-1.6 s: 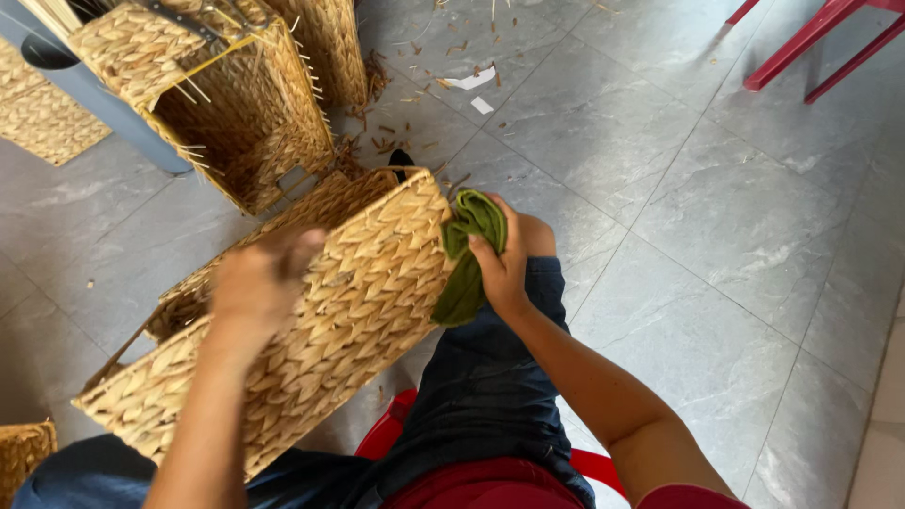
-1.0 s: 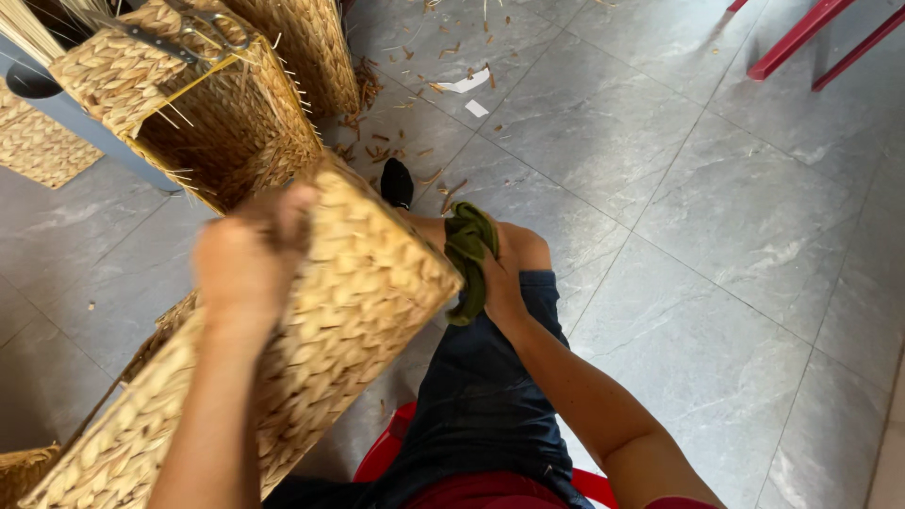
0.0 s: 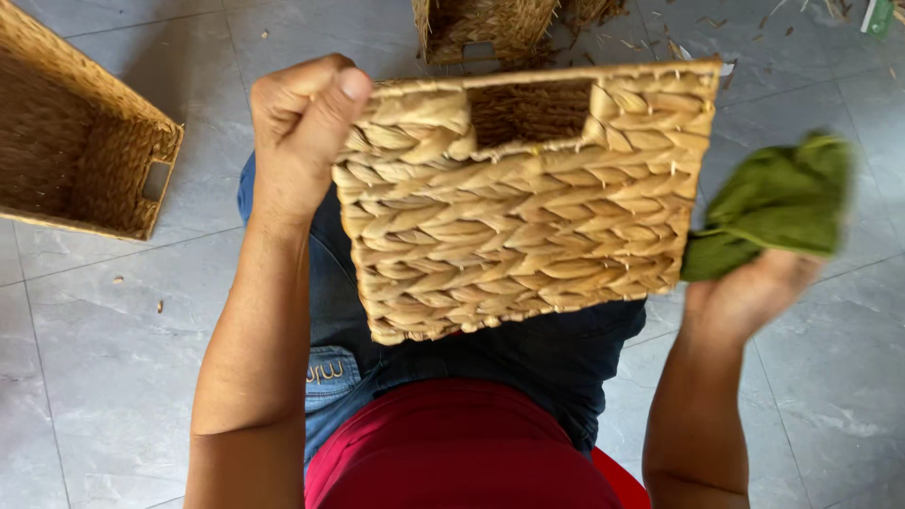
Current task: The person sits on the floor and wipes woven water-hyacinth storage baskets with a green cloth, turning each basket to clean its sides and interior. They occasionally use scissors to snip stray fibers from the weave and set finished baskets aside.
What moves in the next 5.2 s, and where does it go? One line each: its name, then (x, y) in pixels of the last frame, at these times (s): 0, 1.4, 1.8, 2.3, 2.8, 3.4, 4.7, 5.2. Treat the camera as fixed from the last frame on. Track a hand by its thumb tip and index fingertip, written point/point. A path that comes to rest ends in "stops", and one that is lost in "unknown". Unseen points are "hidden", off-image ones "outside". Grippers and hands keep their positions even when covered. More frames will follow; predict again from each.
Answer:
woven water-hyacinth basket: (523, 205) (520, 208) (520, 208) (529, 200) (535, 208) (546, 203) (549, 166) (560, 157)
green cloth: (775, 205) (382, 235) (638, 136) (377, 203) (634, 179) (497, 263) (678, 166) (421, 250)
left hand: (363, 84)/(350, 132) (351, 107)/(338, 157) (375, 96)/(367, 146) (354, 93)/(353, 147) (373, 86)/(367, 144) (372, 94)/(363, 150) (437, 57)/(438, 107) (416, 53)/(424, 103)
right hand: (796, 205)/(828, 168) (397, 270)/(375, 247) (632, 177)/(646, 135) (372, 239)/(328, 219) (629, 197)/(632, 182) (499, 294)/(505, 281) (678, 194)/(686, 164) (436, 275)/(395, 264)

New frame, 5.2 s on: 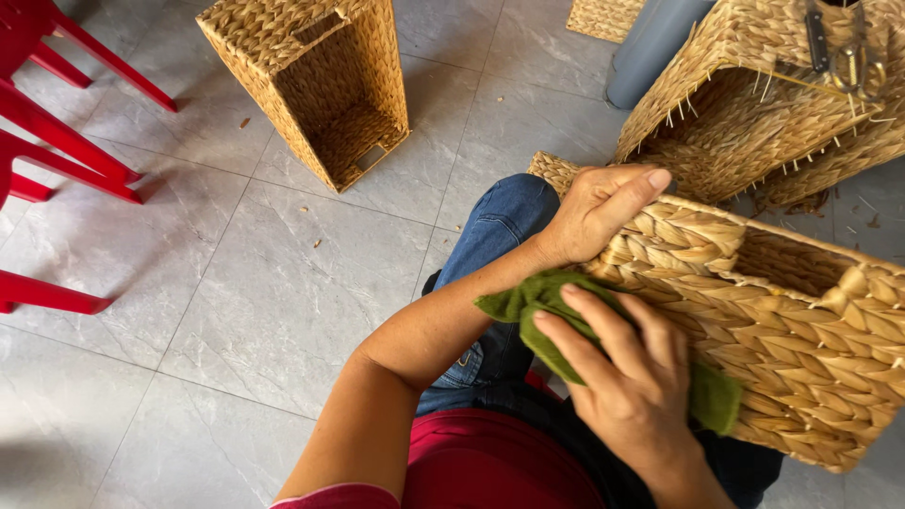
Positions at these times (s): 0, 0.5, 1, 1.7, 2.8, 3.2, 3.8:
woven water-hyacinth basket: (742, 318) (722, 314) (746, 321) (704, 327) (725, 329) (726, 339) (728, 315)
green cloth: (573, 325) (845, 364) (587, 281) (584, 308) (527, 344) (835, 413) (621, 370)
left hand: (657, 179)/(634, 216) (679, 186)/(667, 219) (647, 182)/(639, 212) (609, 180)/(581, 218) (609, 185)/(571, 224) (634, 186)/(598, 221) (673, 201)/(667, 237)
right hand: (570, 353)/(549, 325) (789, 378)/(814, 359) (594, 318)/(574, 280) (534, 332)/(515, 304) (502, 388)/(497, 366) (821, 429)/(839, 429) (623, 421)/(597, 401)

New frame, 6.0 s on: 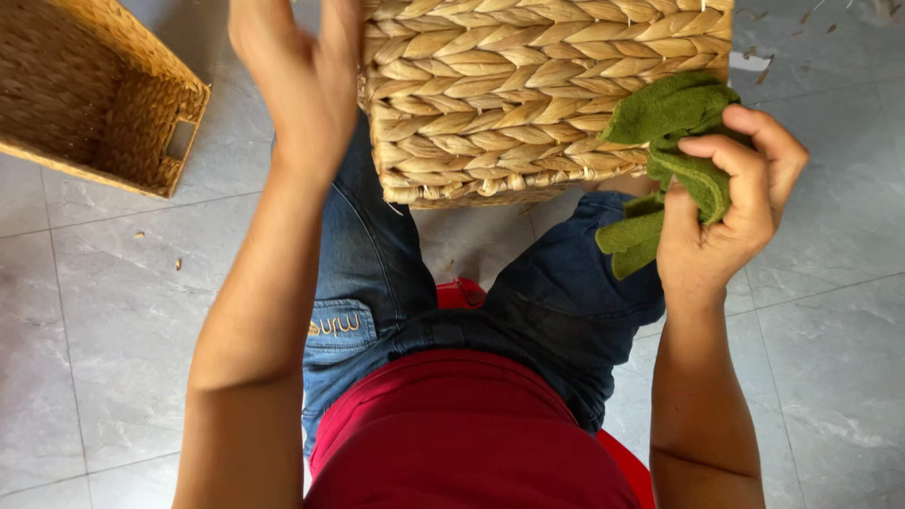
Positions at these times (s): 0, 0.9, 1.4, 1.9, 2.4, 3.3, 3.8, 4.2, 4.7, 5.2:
woven water-hyacinth basket: hidden (521, 69) (483, 23) (522, 44) (535, 13) (529, 0) (531, 5) (531, 5) (523, 34) (522, 42)
green cloth: (676, 148) (650, 107) (626, 126) hidden hidden hidden hidden hidden hidden hidden
metal scissors: hidden hidden hidden outside outside (579, 127) (566, 132) outside outside outside
right hand: (686, 172)/(686, 156) (679, 123)/(683, 89) (626, 103)/(633, 81) outside unknown

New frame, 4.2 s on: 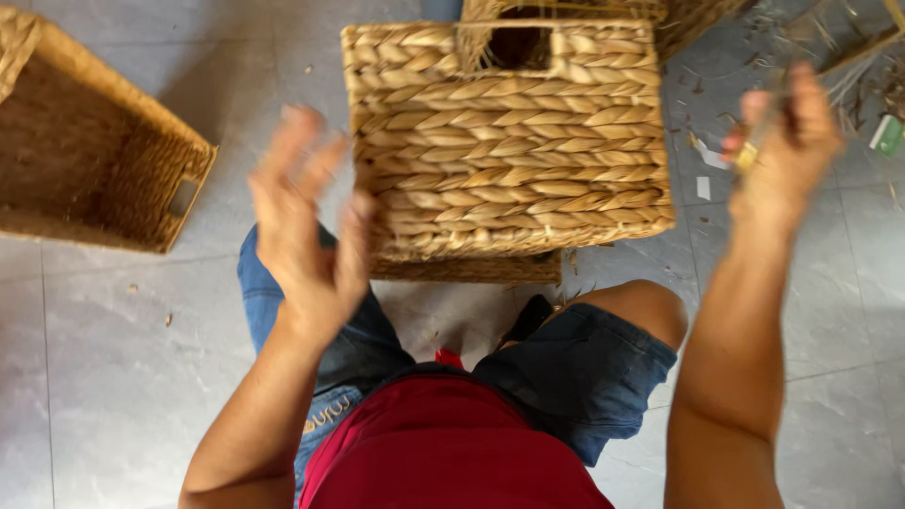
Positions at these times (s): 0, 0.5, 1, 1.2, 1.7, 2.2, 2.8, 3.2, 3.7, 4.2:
woven water-hyacinth basket: (506, 141) (501, 150) (499, 154) (495, 154) (494, 140) (469, 144) (541, 154) (580, 213) (575, 228) (572, 238)
green cloth: hidden hidden hidden hidden hidden (623, 168) (700, 186) (751, 246) (606, 204) (559, 227)
metal scissors: (761, 130) outside outside outside outside outside outside outside hidden hidden
left hand: (373, 202)/(349, 147) (453, 270)/(456, 217) (443, 282)/(443, 230) (437, 281)/(431, 234) (436, 262)/(426, 210) (567, 99)/(533, 25) outside/(654, 14) (431, 94)/(438, 133) (429, 133)/(440, 152) (424, 140)/(435, 157)
right hand: (756, 93)/(785, 58) (648, 9)/outside outside (607, 99)/(604, 103) (563, 192)/(565, 176) (629, 170)/(629, 133) (733, 162)/(706, 140) (789, 228)/(766, 204) (604, 249)/(619, 218) (597, 263)/(588, 234)

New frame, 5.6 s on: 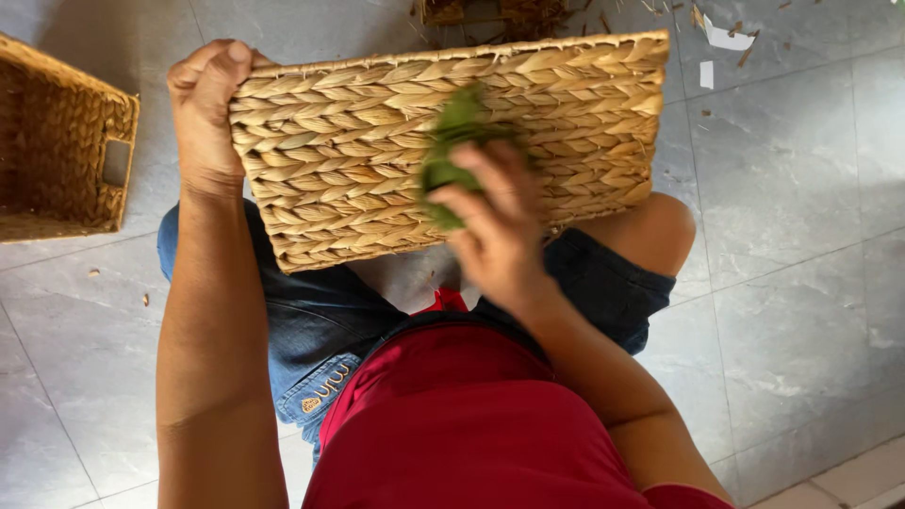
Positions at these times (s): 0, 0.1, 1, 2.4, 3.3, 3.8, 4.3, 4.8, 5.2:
woven water-hyacinth basket: (452, 148) (446, 145) (468, 141) (473, 140) (486, 114) (469, 137) (468, 137) (459, 126) (462, 140)
green cloth: (460, 158) (352, 203) (369, 211) (383, 95) (517, 73) (415, 122) (591, 105) (317, 218) (628, 133)
left hand: (241, 52)/(260, 75) (229, 51)/(246, 75) (253, 42)/(273, 65) (277, 48)/(293, 69) (298, 27)/(313, 55) (272, 47)/(292, 67) (270, 42)/(288, 65) (245, 42)/(265, 62) (261, 48)/(280, 68)
right hand: (454, 225)/(443, 203) (372, 259)/(352, 240) (379, 249)/(365, 227) (392, 136)/(373, 105) (511, 124)/(502, 99) (435, 172)/(405, 150) (583, 154)/(578, 127) (342, 270)/(306, 259) (638, 179)/(637, 147)

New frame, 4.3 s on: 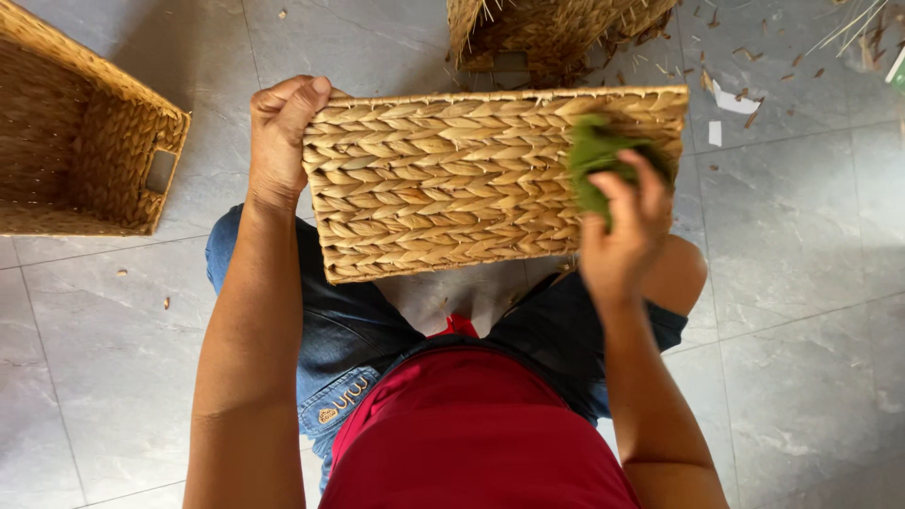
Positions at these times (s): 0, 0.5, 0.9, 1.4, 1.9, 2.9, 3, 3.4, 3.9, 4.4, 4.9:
woven water-hyacinth basket: (492, 181) (484, 170) (485, 183) (478, 172) (494, 177) (499, 176) (499, 177) (501, 164) (504, 164) (499, 166) (496, 170)
green cloth: (608, 163) (346, 244) (641, 190) (369, 224) (611, 152) (637, 99) (672, 109) (401, 141) (579, 104) (400, 203) (565, 202)
left hand: (322, 83)/(335, 104) (300, 81)/(314, 99) (314, 88)/(327, 105) (298, 76)/(314, 98) (326, 84)/(343, 100) (328, 82)/(346, 101) (332, 79)/(349, 98) (326, 69)/(346, 93) (339, 71)/(359, 95) (323, 66)/(342, 91) (325, 76)/(341, 98)
right hand: (598, 206)/(595, 181) (363, 295)/(332, 281) (648, 233)/(649, 203) (377, 278)/(365, 249) (618, 177)/(623, 145) (637, 129)/(647, 92) (667, 127)/(685, 93) (407, 193)/(402, 167) (597, 155)/(596, 119) (421, 249)/(412, 225) (583, 243)/(566, 221)

